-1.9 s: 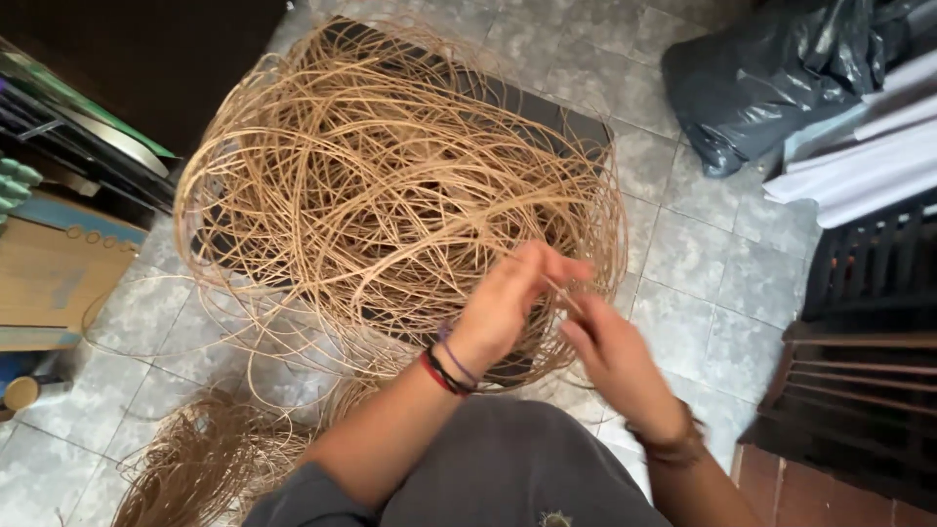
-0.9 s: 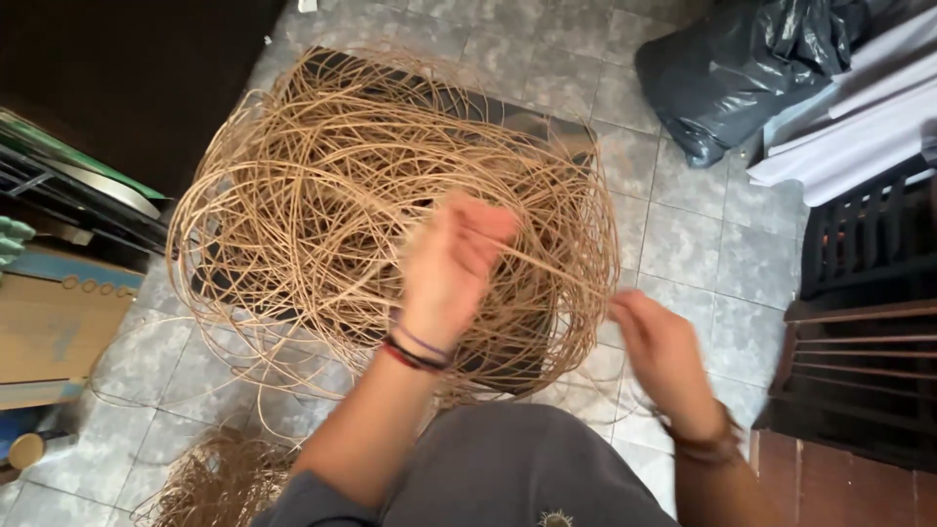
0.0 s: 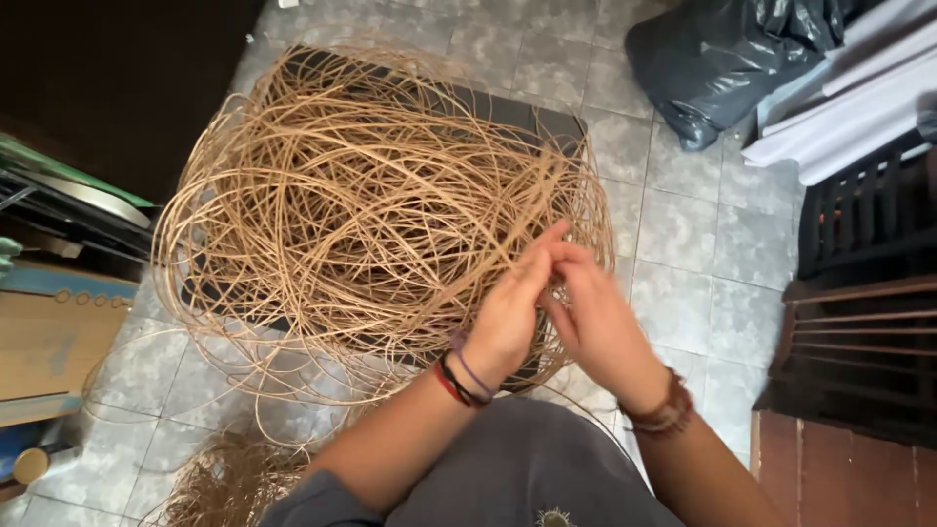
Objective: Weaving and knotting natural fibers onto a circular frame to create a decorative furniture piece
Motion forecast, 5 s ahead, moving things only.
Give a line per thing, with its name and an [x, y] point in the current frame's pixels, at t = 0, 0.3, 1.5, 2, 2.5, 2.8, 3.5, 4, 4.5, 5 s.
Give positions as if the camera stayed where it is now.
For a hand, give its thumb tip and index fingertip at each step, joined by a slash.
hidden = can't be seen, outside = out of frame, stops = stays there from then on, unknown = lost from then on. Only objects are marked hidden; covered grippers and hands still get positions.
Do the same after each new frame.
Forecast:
long tan fiber strand: [539, 234] [553, 249] [562, 267] [588, 292] [584, 333] [631, 391] [541, 520] outside outside outside
left hand: [546, 253]/[579, 241] [448, 206]/[485, 218] [478, 206]/[514, 223] [524, 249]/[567, 237] [564, 298]/[613, 307] [592, 342]/[608, 382] outside/[540, 507] outside outside outside
right hand: [533, 295]/[538, 262] [611, 303]/[608, 302] [596, 305]/[587, 309] [632, 311]/[607, 321] [601, 348]/[601, 367] [640, 356]/[606, 339] [590, 479]/[587, 496] outside outside outside

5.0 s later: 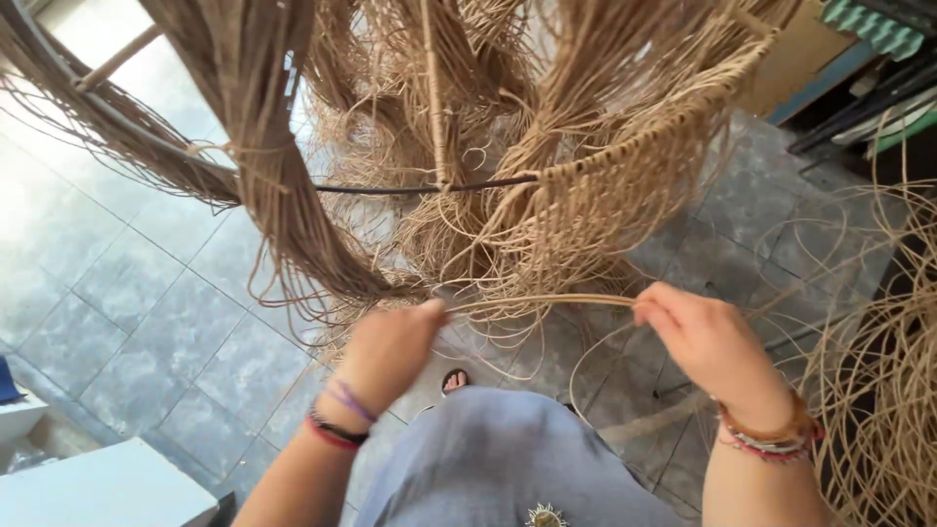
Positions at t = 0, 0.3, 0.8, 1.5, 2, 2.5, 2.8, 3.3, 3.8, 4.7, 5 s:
long tan fiber strand: [542, 299] [522, 311] [500, 317] [531, 252] [535, 247] [523, 242] [496, 208] [515, 241] [527, 188] [542, 228] [513, 216]
left hand: [441, 324]/[448, 326] [497, 338]/[506, 292] [457, 333]/[459, 323] [464, 267]/[474, 258] [446, 256]/[462, 233] [486, 309]/[494, 274] [473, 230]/[473, 184] [500, 264]/[491, 273] [516, 181]/[507, 170] [460, 275]/[447, 260] [505, 216]/[500, 201]
right hand: [636, 313]/[630, 319] [538, 329]/[534, 326] [535, 325]/[543, 331] [600, 245]/[586, 250] [589, 252]/[603, 266] [576, 219]/[557, 211] [519, 162]/[514, 159] [540, 238]/[524, 211] [535, 212]/[537, 192] [529, 223]/[521, 235] [522, 227]/[513, 240]

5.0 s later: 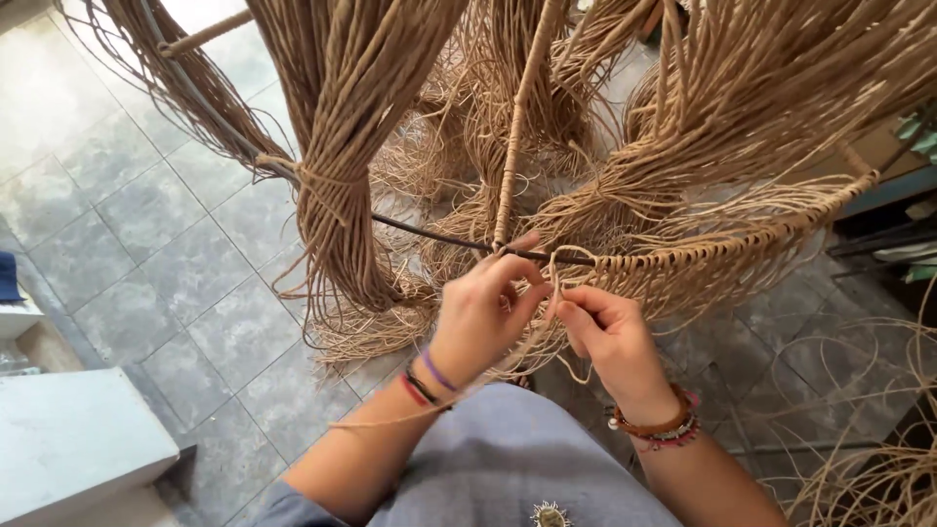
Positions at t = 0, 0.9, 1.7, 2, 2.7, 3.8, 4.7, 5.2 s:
long tan fiber strand: [555, 290] [539, 323] [540, 288] [526, 284] [523, 275] [507, 282] [493, 305] [544, 264]
left hand: [549, 291]/[548, 275] [451, 320]/[449, 300] [531, 342]/[533, 297] [478, 250]/[503, 302] [439, 143]/[461, 206] [479, 313]/[466, 354] [455, 293]/[502, 267] [469, 311]/[509, 282]
right hand: [560, 300]/[547, 310] [552, 306]/[543, 307] [542, 311]/[531, 310] [543, 302]/[537, 293] [525, 309]/[511, 312] [540, 278]/[534, 262] [602, 282]/[609, 257] [588, 284]/[601, 257]

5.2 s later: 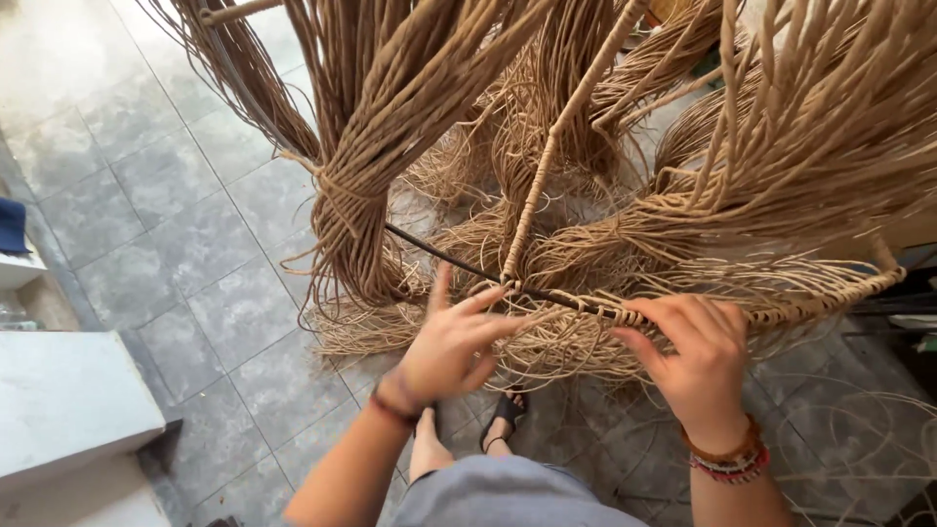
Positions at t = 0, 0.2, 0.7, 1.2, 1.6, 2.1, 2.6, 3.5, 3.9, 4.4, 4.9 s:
long tan fiber strand: [564, 315] [564, 315] [601, 327] hidden hidden hidden hidden hidden hidden hidden hidden
circular frame with fiber bundles: [509, 272] [516, 274] [512, 283] [554, 290] [547, 312] stops
left hand: [483, 343]/[528, 319] [483, 308]/[482, 277] [593, 328]/[587, 316] [590, 388]/[552, 386] outside outside outside outside outside outside outside
right hand: [612, 335]/[629, 308] [616, 337]/[634, 311] [607, 342]/[625, 315] [660, 374]/[676, 333] outside outside outside outside outside outside outside

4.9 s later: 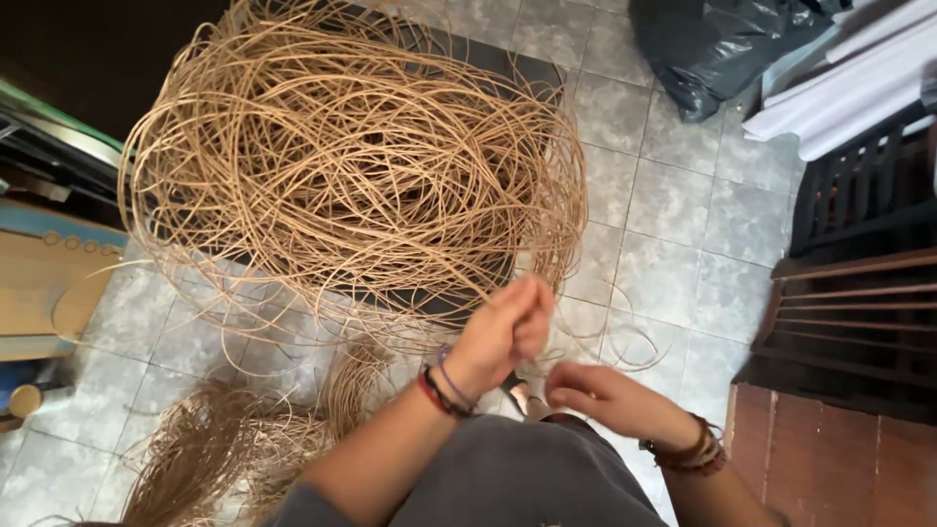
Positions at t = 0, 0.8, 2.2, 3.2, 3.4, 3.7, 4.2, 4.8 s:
long tan fiber strand: [539, 359] [570, 430] outside outside outside outside outside outside
left hand: [537, 289]/[550, 310] [628, 415]/[641, 432] outside outside outside outside outside outside
right hand: [555, 385]/[562, 394] [571, 403]/[532, 399] outside outside outside outside outside outside

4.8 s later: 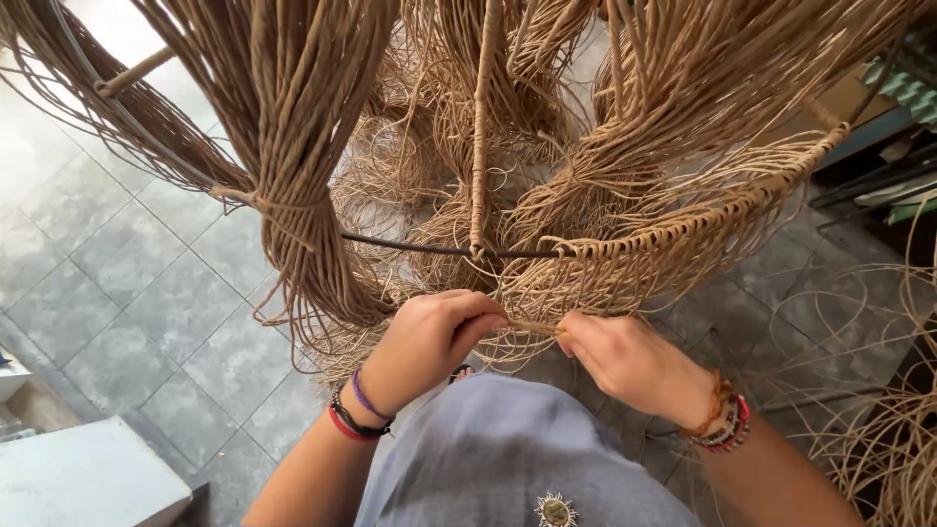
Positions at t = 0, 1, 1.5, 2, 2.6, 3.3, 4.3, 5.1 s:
long tan fiber strand: [533, 326] [542, 275] [541, 292] [524, 289] [526, 315] [527, 278] [527, 311] [534, 287]
left hand: [503, 320]/[505, 319] [515, 278]/[512, 263] [543, 295]/[540, 292] [518, 306]/[502, 293] [481, 391]/[452, 407] [496, 315]/[495, 304] [466, 349]/[468, 329] [522, 334]/[506, 295]
right hand: [569, 339]/[569, 349] [556, 277]/[562, 218] [536, 317]/[541, 303] [538, 304]/[534, 301] [562, 287]/[552, 287] [538, 300]/[536, 302] [547, 318]/[532, 317] [549, 312]/[531, 314]

